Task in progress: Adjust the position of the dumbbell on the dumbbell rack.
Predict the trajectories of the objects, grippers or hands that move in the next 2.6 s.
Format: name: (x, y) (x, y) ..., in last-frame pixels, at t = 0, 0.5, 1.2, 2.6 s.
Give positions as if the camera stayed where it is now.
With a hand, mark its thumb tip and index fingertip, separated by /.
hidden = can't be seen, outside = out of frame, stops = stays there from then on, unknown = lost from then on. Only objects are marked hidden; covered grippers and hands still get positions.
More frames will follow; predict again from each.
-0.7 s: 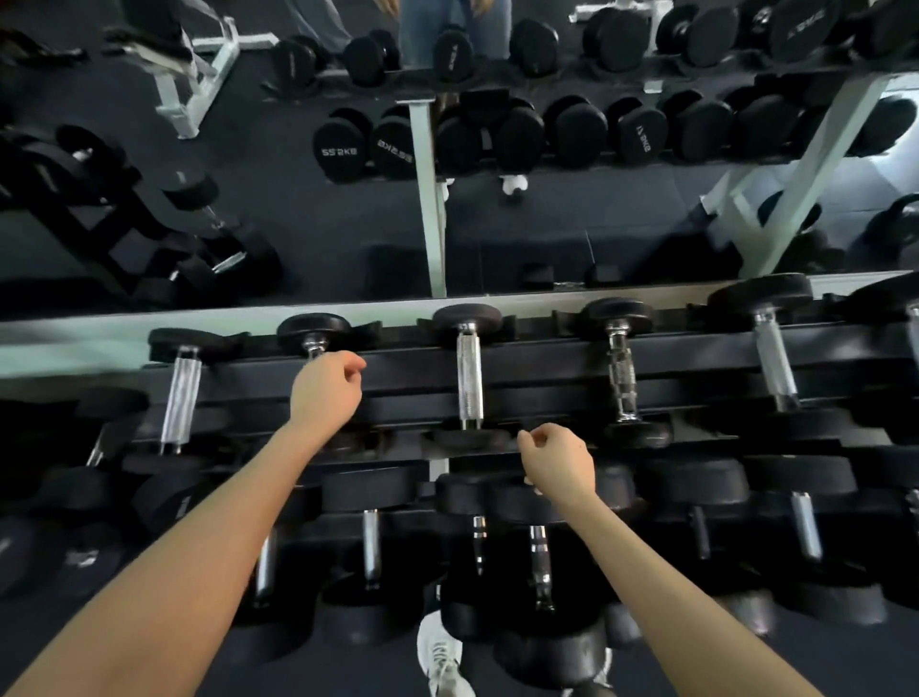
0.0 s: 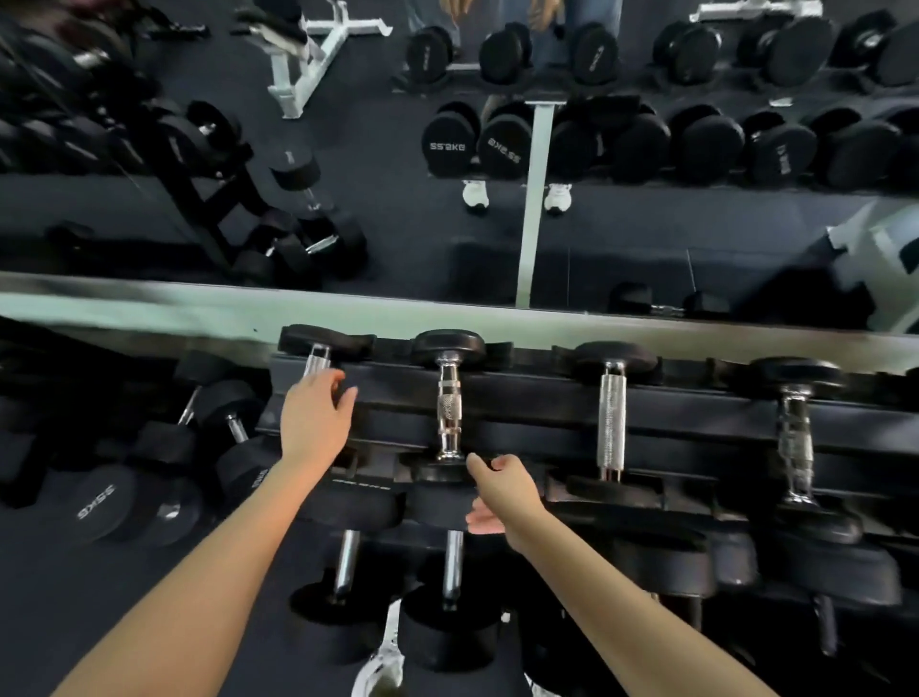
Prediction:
left hand: (351, 388)/(341, 376) (423, 353)/(438, 323) (386, 323)/(398, 304) (286, 342)/(300, 324)
right hand: (470, 458)/(489, 463) (449, 457)/(476, 461) (458, 446)/(471, 468) (290, 450)/(300, 449)

